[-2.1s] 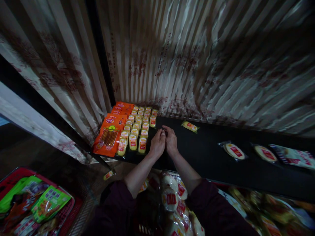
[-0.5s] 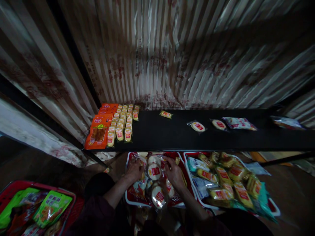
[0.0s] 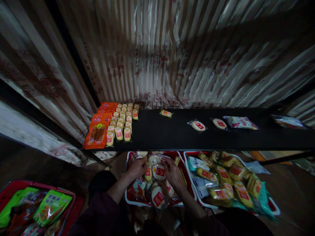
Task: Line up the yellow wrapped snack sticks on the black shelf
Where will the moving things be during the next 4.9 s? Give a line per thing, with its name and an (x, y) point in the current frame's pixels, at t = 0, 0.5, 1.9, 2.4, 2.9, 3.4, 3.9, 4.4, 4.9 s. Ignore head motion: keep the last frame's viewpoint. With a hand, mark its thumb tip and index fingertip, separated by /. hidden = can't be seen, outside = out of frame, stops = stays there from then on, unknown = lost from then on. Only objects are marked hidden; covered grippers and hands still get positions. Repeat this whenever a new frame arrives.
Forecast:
yellow wrapped snack with red label: hidden hidden hidden hidden hidden hidden hidden (156, 157) (161, 143)
bunch of yellow wrapped snacks: (232, 181) (232, 181) (232, 181) (240, 180) (229, 182) (160, 169) (166, 175) (160, 179) (160, 179)
left hand: (147, 165)/(149, 164) (150, 166)/(150, 168) (191, 168)/(194, 164) (248, 174)/(227, 157) (236, 166)/(237, 162) (164, 164)/(163, 159) (160, 170)/(159, 159) (154, 159)/(154, 154) (160, 143)/(158, 144)
right hand: (165, 163)/(162, 160) (163, 165)/(159, 160) (196, 167)/(190, 161) (254, 181)/(252, 171) unknown

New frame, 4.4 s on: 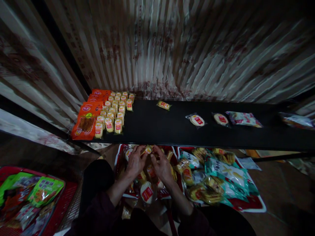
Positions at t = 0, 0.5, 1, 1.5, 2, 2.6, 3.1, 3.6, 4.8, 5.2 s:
yellow wrapped snack with red label: (148, 151) (154, 137) (148, 127) (145, 124) (143, 121) (141, 117) (138, 118) (138, 116) (131, 107) (130, 106)
left hand: (145, 153)/(146, 148) (152, 137)/(150, 138) (144, 131)/(144, 129) (142, 127)/(142, 126) (140, 126)/(141, 121) (141, 123)/(141, 121) (137, 122)/(138, 120) (137, 120)/(137, 116) (134, 120)/(134, 110) (133, 121)/(134, 111)
right hand: (153, 154)/(154, 145) (154, 143)/(158, 134) (148, 133)/(151, 124) (145, 131)/(148, 122) (145, 129)/(146, 120) (141, 129)/(142, 119) (143, 127)/(139, 120) (142, 122)/(139, 118) (135, 113)/(134, 110) (134, 113)/(133, 111)

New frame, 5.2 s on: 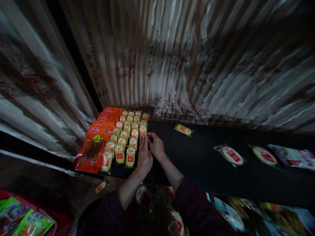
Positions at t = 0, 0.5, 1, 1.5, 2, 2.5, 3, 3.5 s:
left hand: (147, 151)/(148, 137) (148, 152)/(148, 137) (148, 151)/(147, 135) (148, 150)/(147, 136) (149, 150)/(148, 136) (152, 156)/(159, 147) (162, 200)/(171, 198) outside/(151, 224)
right hand: (148, 139)/(146, 136) (149, 129)/(147, 128) (146, 128)/(149, 124) (143, 123)/(148, 118) (144, 122)/(146, 118) (164, 139)/(163, 132) (176, 220)/(175, 203) outside/(160, 225)

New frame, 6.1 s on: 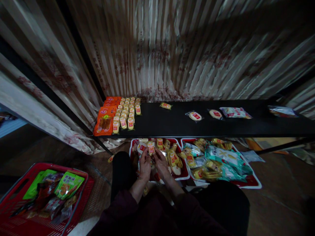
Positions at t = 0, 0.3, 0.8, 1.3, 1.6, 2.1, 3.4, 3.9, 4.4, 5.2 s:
yellow wrapped snack with red label: (151, 148) (151, 146) (150, 137) (146, 130) (143, 127) (141, 121) (139, 112) (139, 112) (139, 112) (138, 114)
left hand: (150, 156)/(149, 149) (149, 155)/(149, 147) (148, 147)/(149, 139) (145, 139)/(145, 132) (142, 137)/(143, 129) (141, 128)/(141, 124) (142, 119)/(142, 116) (142, 119)/(140, 115) (142, 119)/(140, 115) (145, 128)/(147, 125)
right hand: (153, 152)/(154, 147) (153, 151)/(153, 145) (151, 143)/(152, 138) (147, 135)/(148, 131) (145, 132)/(147, 126) (143, 126)/(145, 121) (142, 117)/(141, 113) (141, 116)/(141, 111) (140, 116)/(141, 112) (150, 131)/(148, 127)

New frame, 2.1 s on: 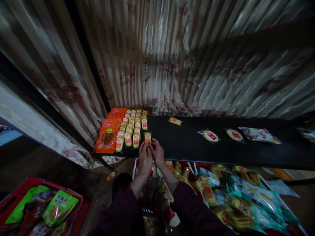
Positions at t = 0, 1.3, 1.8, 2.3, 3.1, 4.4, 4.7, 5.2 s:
yellow wrapped snack with red label: (148, 139) (145, 127) (145, 127) (145, 127) (144, 130) stops
yellow wrapped snack with red label: hidden hidden hidden hidden hidden (170, 171) (167, 174) (163, 176)
left hand: (147, 149)/(148, 143) (149, 138)/(148, 132) (149, 137)/(146, 131) (148, 137)/(146, 132) (153, 149)/(154, 144) (169, 184)/(172, 173) (167, 189)/(170, 179) (161, 194)/(164, 186)
right hand: (150, 145)/(151, 139) (148, 133)/(148, 128) (147, 132)/(147, 126) (146, 132)/(147, 127) (158, 154)/(156, 147) (174, 181)/(170, 173) (174, 185)/(170, 180) (168, 188)/(167, 179)

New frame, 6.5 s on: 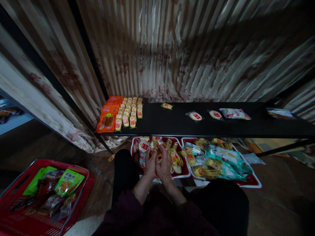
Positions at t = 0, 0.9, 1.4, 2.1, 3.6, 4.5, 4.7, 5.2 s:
yellow wrapped snack with red label: (155, 143) (151, 145) (151, 145) (153, 147) (145, 122) (141, 116) stops
left hand: (156, 151)/(155, 150) (152, 152)/(152, 151) (153, 153)/(150, 147) (154, 155)/(150, 147) (144, 131)/(144, 126) (143, 124)/(142, 120) stops
right hand: (157, 155)/(159, 146) (157, 158)/(153, 150) (155, 155)/(154, 148) (156, 151)/(156, 146) (146, 129)/(148, 122) (143, 121)/(143, 116) stops

